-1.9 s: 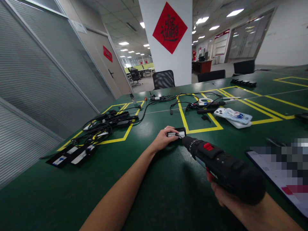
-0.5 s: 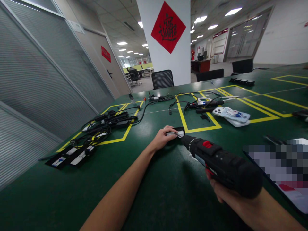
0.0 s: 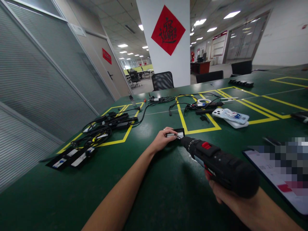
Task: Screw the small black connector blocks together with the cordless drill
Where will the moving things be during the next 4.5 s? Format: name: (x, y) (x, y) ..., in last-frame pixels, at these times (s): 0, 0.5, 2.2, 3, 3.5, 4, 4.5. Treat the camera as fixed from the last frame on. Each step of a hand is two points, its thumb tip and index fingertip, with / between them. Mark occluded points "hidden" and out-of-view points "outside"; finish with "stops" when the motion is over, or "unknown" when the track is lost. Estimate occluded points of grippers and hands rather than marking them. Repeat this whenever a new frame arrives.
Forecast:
black cordless drill: (218, 165) hidden (220, 164) (226, 168) (223, 170) (220, 171) (217, 173)

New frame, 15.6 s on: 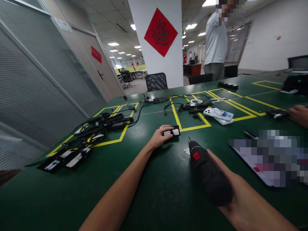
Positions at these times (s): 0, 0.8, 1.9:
black cordless drill: (209, 172) (174, 178) (174, 178)
right hand: (210, 185)/(203, 152) (170, 150)/(176, 137) (173, 129)/(174, 126)

